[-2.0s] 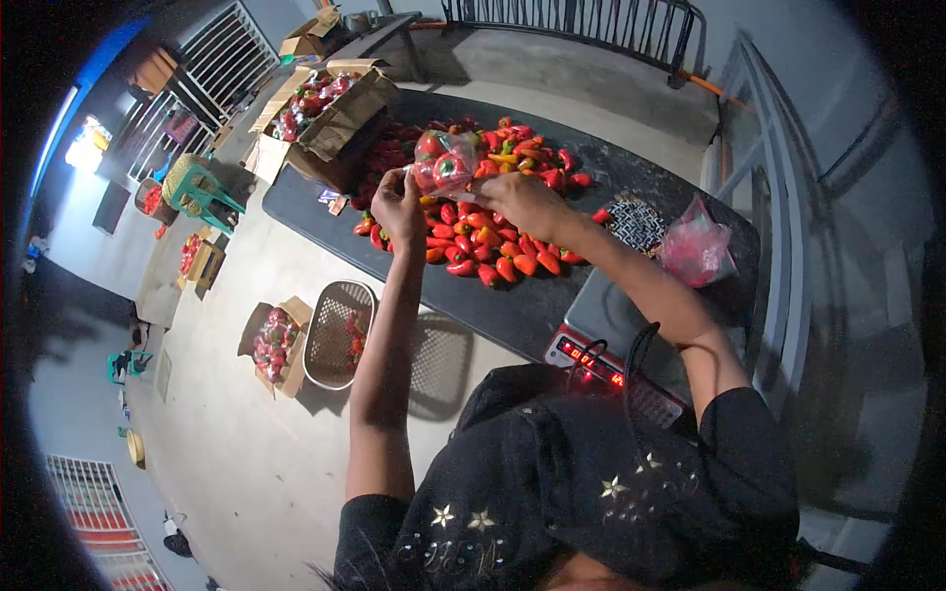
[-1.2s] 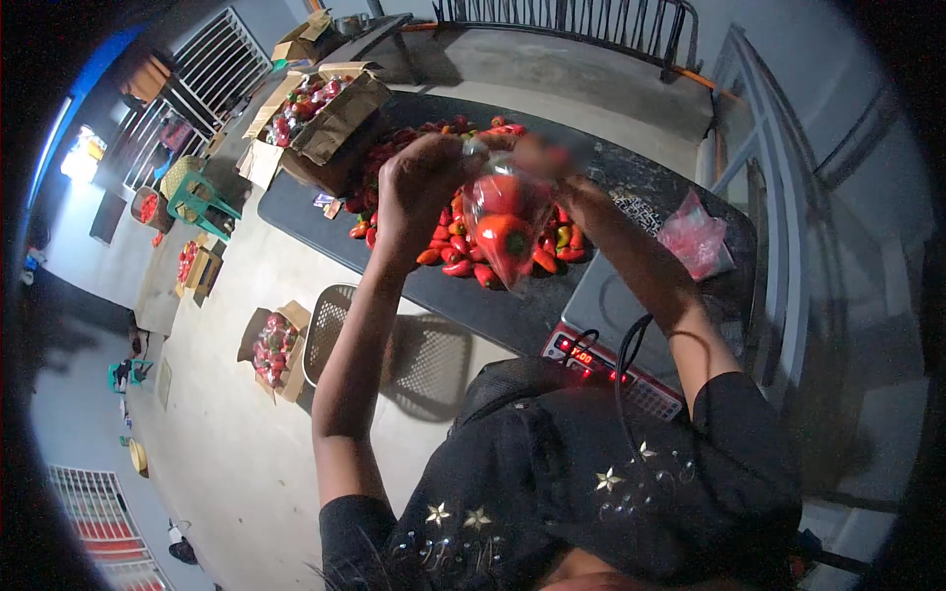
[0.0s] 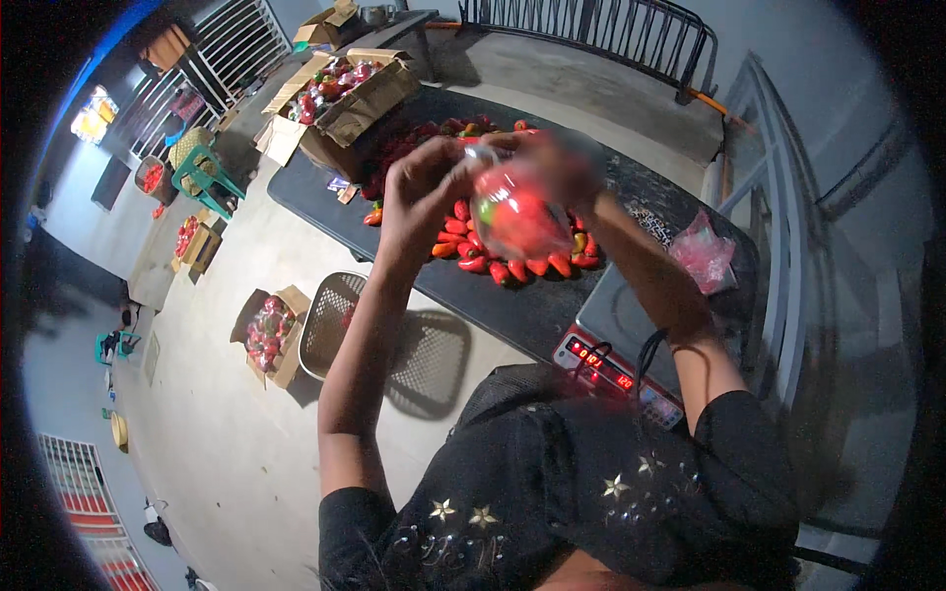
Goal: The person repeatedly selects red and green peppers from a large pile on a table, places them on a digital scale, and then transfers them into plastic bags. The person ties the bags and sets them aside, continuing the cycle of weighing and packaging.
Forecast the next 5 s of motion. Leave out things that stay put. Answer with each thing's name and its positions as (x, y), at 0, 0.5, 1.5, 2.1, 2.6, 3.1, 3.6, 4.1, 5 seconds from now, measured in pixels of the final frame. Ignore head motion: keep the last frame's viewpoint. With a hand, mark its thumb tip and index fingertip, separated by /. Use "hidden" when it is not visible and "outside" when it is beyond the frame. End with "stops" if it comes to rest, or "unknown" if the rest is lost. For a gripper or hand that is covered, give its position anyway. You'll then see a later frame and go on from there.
clear plastic bag filled with peppers: (517, 211) (455, 205) (413, 233) (487, 142) (503, 218) (510, 187) (486, 198) (410, 185) (423, 157)
left hand: (470, 165)/(474, 165) (423, 190)/(420, 186) (402, 216)/(398, 207) (459, 152)/(454, 150) (488, 187)/(484, 186) (496, 171)/(492, 151) (473, 178)/(464, 161) (400, 158)/(392, 158) (408, 133)/(399, 125)
right hand: (495, 163)/(481, 175) (449, 188)/(458, 180) (413, 203)/(424, 197) (464, 175)/(451, 178) (493, 172)/(498, 178) (501, 149)/(500, 140) (479, 170)/(477, 162) (411, 157)/(406, 150) (421, 131)/(422, 119)

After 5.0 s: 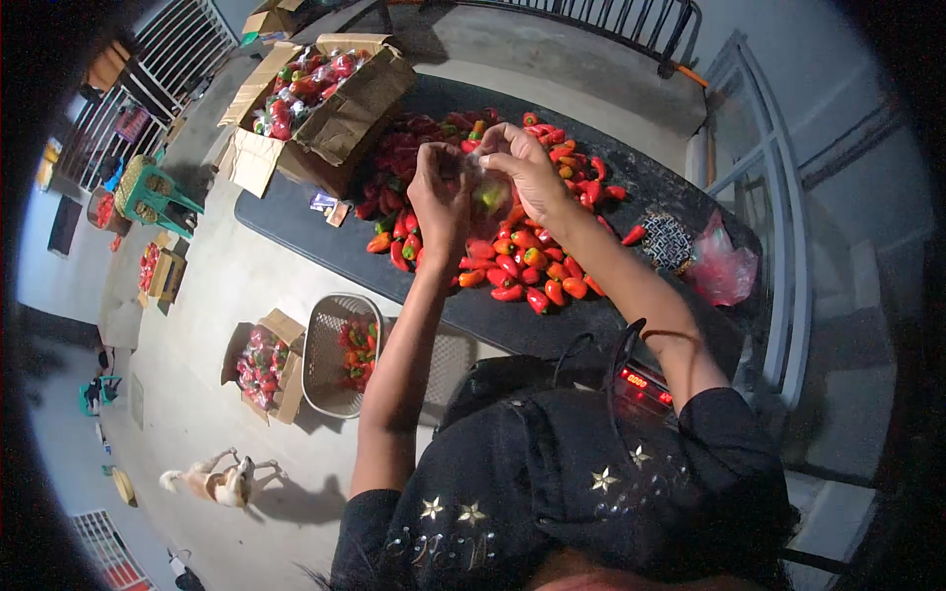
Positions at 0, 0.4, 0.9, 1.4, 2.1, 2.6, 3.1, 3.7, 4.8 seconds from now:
clear plastic bag filled with peppers: (489, 199) (502, 199) (514, 204) (549, 209) (547, 192) (483, 187) (426, 153) (290, 96) hidden
left hand: (465, 164)/(453, 154) (482, 168)/(472, 153) (512, 185)/(508, 170) (547, 197)/(541, 174) (530, 170)/(531, 155) (482, 169)/(477, 160) (411, 122)/(414, 125) (260, 94)/(265, 88) (385, 250)/(383, 244)
right hand: (482, 161)/(482, 144) (495, 160)/(503, 149) (521, 169)/(527, 163) (556, 179)/(549, 168) (552, 175)/(540, 155) (483, 152)/(492, 155) (419, 102)/(422, 112) (457, 87)/(460, 94) (739, 271)/(739, 268)

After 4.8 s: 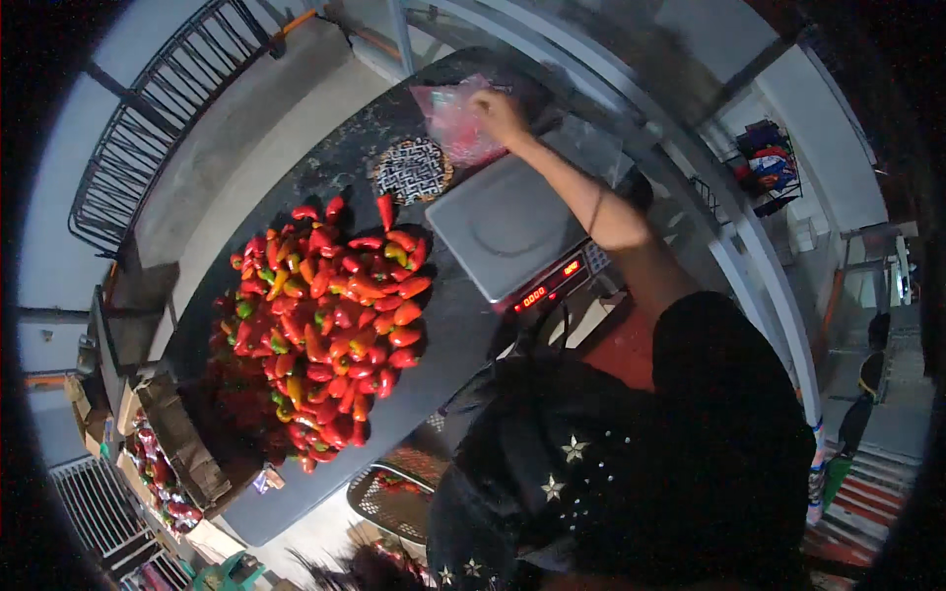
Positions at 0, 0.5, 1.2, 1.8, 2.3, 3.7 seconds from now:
empty clear plastic bag: hidden (590, 140) (553, 65) (466, 129) (413, 223) (449, 469)
left hand: (313, 472)/(307, 469) (411, 558)/(412, 557) (378, 498)/(369, 490) (459, 254)/(357, 242) (351, 280)/(354, 285) (383, 494)/(383, 479)
right hand: (479, 108)/(477, 105) (595, 159)/(595, 154) (580, 59)/(577, 62) (457, 112)/(437, 123) (467, 175)/(449, 165) (392, 469)/(394, 456)

